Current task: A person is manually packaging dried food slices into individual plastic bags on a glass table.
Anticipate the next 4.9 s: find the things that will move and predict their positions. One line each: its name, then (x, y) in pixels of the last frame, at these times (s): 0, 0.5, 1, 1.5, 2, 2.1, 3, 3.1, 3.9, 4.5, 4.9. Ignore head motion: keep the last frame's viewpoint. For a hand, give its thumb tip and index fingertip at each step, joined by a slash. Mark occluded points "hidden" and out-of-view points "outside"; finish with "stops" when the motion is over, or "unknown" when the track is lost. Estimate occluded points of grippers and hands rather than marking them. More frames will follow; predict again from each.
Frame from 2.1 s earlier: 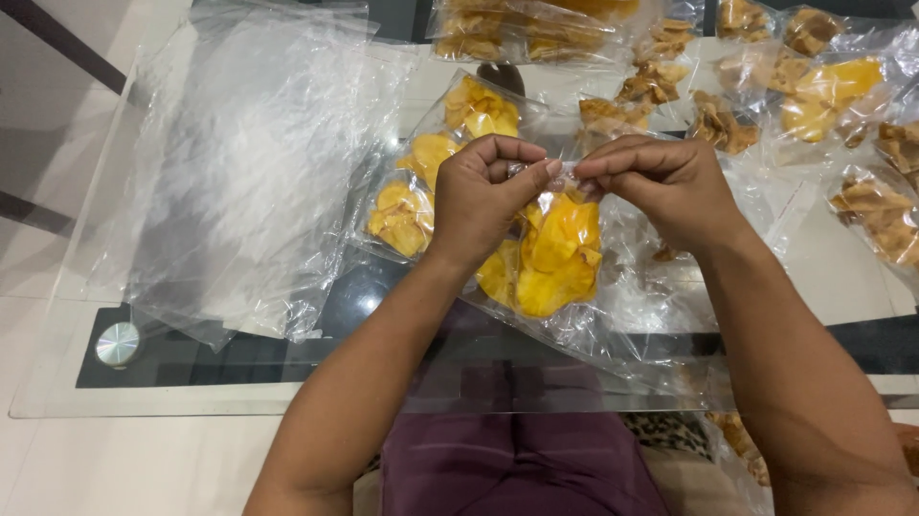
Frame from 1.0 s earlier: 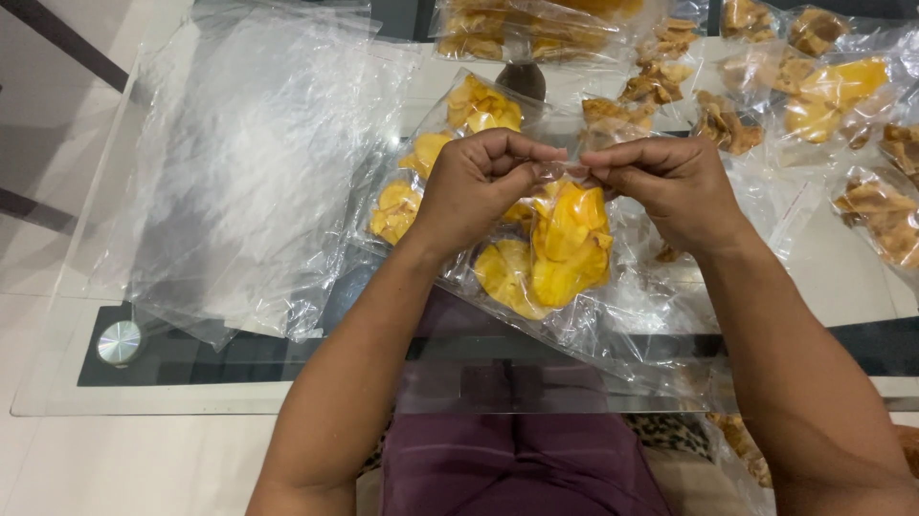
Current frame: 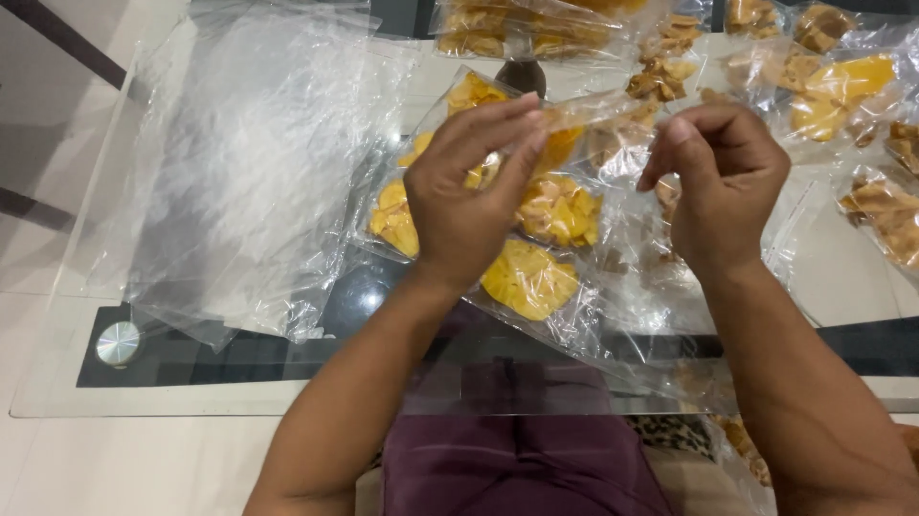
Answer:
small bag of yellow slices: (563, 129) (525, 159) (689, 46) (786, 209) (835, 291) (806, 286) (634, 231) (632, 253) (564, 156) (555, 138) (556, 135)
large clear bag of yellow slice packets: (553, 229) (553, 229) (553, 229) (591, 238) (576, 242) (579, 242) (542, 248) (540, 247) (533, 237) (548, 227) (556, 228)
left hand: (543, 143)/(539, 118) (609, 215)/(612, 207) (610, 262)/(606, 199) (603, 225)/(602, 210) (602, 218)/(610, 198) (599, 218)/(609, 196) (603, 223)/(607, 182) (598, 221)/(610, 194) (616, 217)/(626, 184) (562, 193)/(570, 157) (600, 221)/(584, 152)
right hand: (671, 125)/(662, 137) (605, 157)/(605, 187) (760, 61)/(762, 92) unknown

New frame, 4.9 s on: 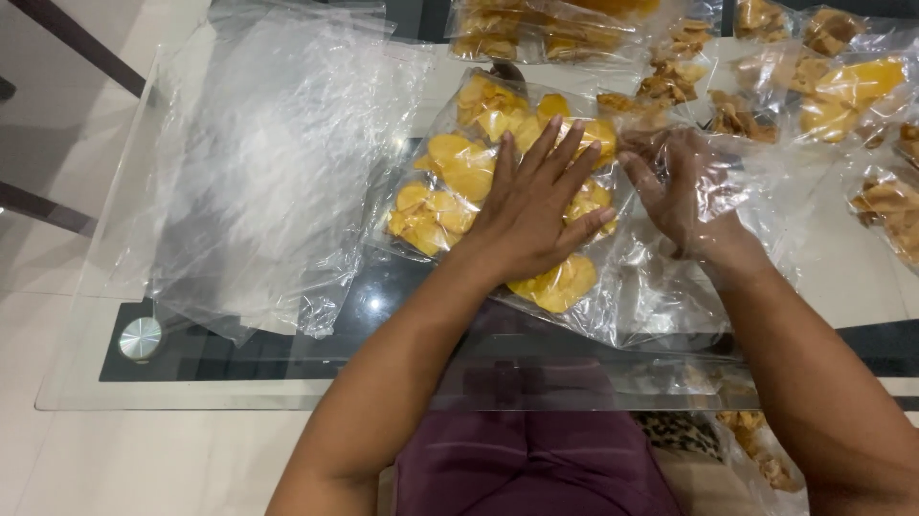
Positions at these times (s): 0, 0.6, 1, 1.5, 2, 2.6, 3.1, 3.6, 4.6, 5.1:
small bag of yellow slices: (572, 135) (566, 139) (566, 139) (566, 139) (582, 154) (584, 164) (582, 167) (579, 179) (570, 177) (582, 181)
large clear bag of yellow slice packets: (577, 222) (583, 227) (578, 229) (579, 228) (600, 255) (598, 275) (590, 276) (577, 270) (522, 226) (528, 222)
left hand: (614, 219)/(598, 152) (616, 233)/(598, 152) (641, 241)/(609, 151) (638, 248)/(604, 158) (627, 292)/(620, 187) (566, 402)/(566, 397) (561, 402)/(553, 396) (511, 386)/(504, 381) (430, 309)/(432, 328) (449, 293)/(426, 259)
right hand: (609, 151)/(628, 145) (683, 194)/(691, 166) (593, 282)/(596, 221) (639, 288)/(634, 214) (818, 158)/(816, 158) (712, 185)/(701, 179) (693, 185)/(691, 199) (693, 233)/(670, 209) (663, 198)/(662, 234) (674, 202)/(661, 244)

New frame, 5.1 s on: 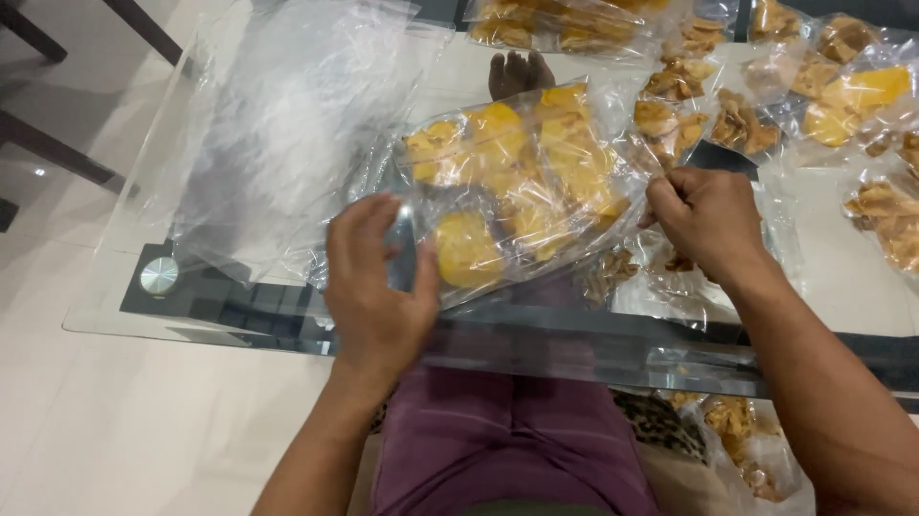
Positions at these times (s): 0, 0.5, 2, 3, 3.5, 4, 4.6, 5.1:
large clear bag of yellow slice packets: (520, 193) (528, 188) (521, 97) outside outside hidden hidden hidden
left hand: (434, 243)/(413, 206) (541, 210)/(532, 153) (467, 165)/(472, 101) outside outside outside (415, 139)/(358, 85) (398, 123)/(369, 145)
right hand: (660, 183)/(645, 224) (659, 186)/(654, 228) (656, 151)/(709, 28) outside unknown

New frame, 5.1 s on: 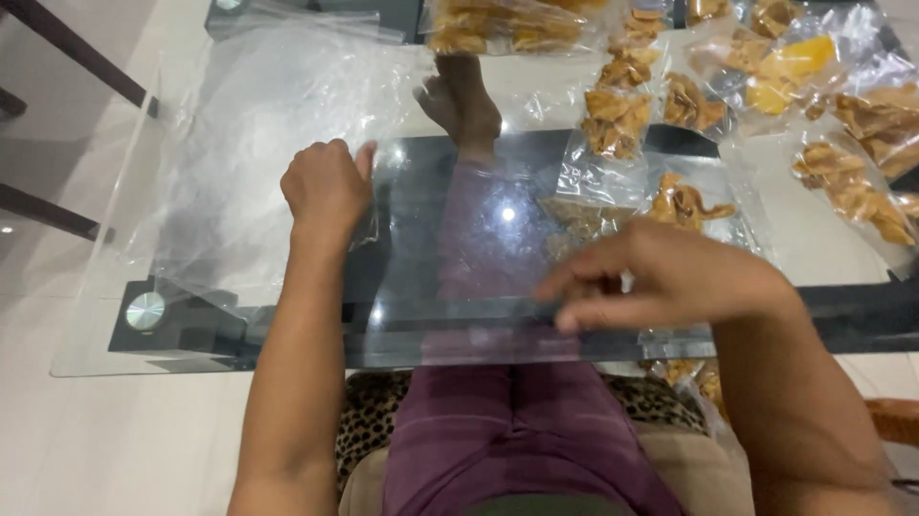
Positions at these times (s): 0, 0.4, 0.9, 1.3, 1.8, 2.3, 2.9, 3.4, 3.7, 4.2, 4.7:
large empty clear zip bag: (294, 151) (306, 136) (362, 69) (423, 140) (414, 172) (419, 166) (447, 142) (442, 162) (448, 168) (442, 180) (411, 190)
small bag of brown slices: (684, 208) (684, 208) (684, 208) (684, 208) (684, 208) (684, 208) (684, 208) (684, 208) (684, 208) (666, 199) (524, 123)
left hand: (368, 148)/(342, 172) (305, 160)/(297, 166) (266, 127)/(271, 116) (410, 238)/(408, 243) (417, 254)/(419, 201) (524, 145)/(510, 155) (468, 100)/(487, 92) (522, 147)/(525, 142) (531, 163)/(532, 154) (543, 169)/(537, 157) (497, 117)/(502, 100)
right hand: (566, 320)/(539, 304) (475, 264)/(460, 222) (528, 125)/(497, 150) (637, 44)/(540, 110) (553, 156)/(560, 134) (510, 185)/(522, 169) (520, 168)/(525, 115) (631, 166)/(643, 128) (677, 201)/(683, 140) (680, 196)/(670, 180) (563, 134)/(579, 117)

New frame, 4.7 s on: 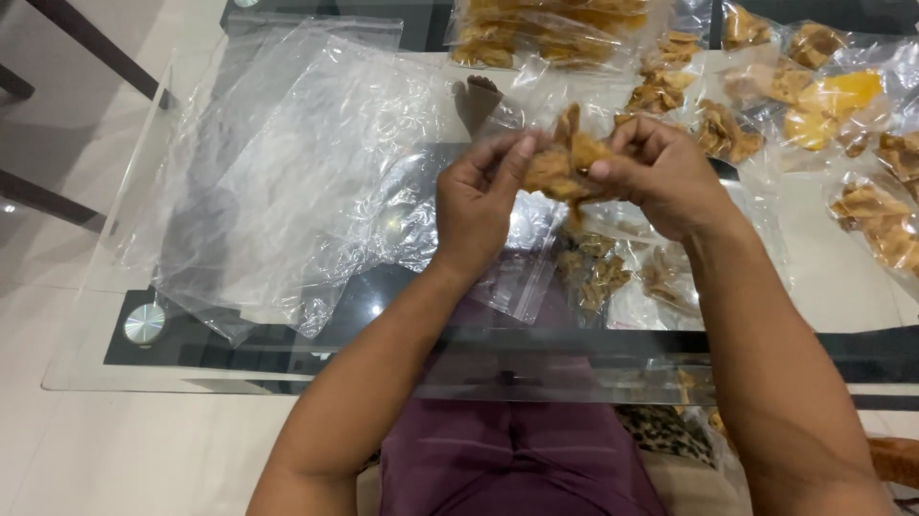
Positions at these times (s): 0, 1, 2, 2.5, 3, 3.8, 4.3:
small bag of brown slices: (569, 165) (602, 246) (589, 255) (585, 253) (588, 251) (567, 250) (585, 249)
left hand: (530, 147)/(536, 128) (566, 173)/(576, 158) (569, 181)/(572, 165) (557, 167)/(567, 150) (542, 176)/(563, 166) (557, 185)/(537, 170) (549, 181)/(552, 157)
right hand: (594, 163)/(612, 145) (591, 177)/(589, 157) (585, 176)/(580, 150) (587, 175)/(583, 155) (606, 173)/(599, 160) (579, 195)/(577, 165) (594, 172)/(591, 158)

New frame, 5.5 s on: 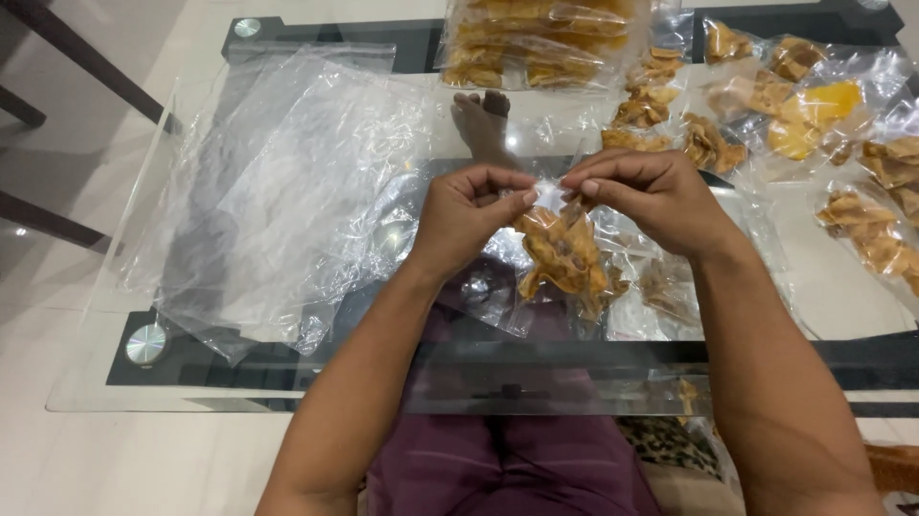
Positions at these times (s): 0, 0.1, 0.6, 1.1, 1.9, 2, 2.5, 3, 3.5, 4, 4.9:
large empty clear zip bag: (428, 238) (428, 238) (428, 238) (428, 238) (428, 238) (428, 238) (439, 239) (439, 233) (432, 229) (428, 223) (476, 257)
small bag of brown slices: (569, 255) (565, 256) (549, 228) (555, 223) (533, 177) (535, 179) (613, 109) (611, 113) (587, 150) (614, 130) (569, 164)
left hand: (534, 195)/(533, 173) (537, 196)/(530, 162) (525, 188)/(522, 156) (515, 186)/(528, 170) (552, 206)/(555, 203) (564, 216)/(561, 211) (563, 251)/(532, 194) (539, 216)/(526, 199) (514, 210)/(517, 201) (487, 178)/(498, 177) (578, 241)/(577, 238)
right hand: (582, 193)/(568, 184) (580, 194)/(569, 172) (577, 187)/(571, 165) (584, 173)/(582, 160) (579, 155)/(566, 194) (567, 164)/(564, 197) (656, 112)/(657, 130) (661, 111)/(663, 122) (636, 139)/(640, 152) (672, 115)/(675, 136) (625, 143)/(627, 161)

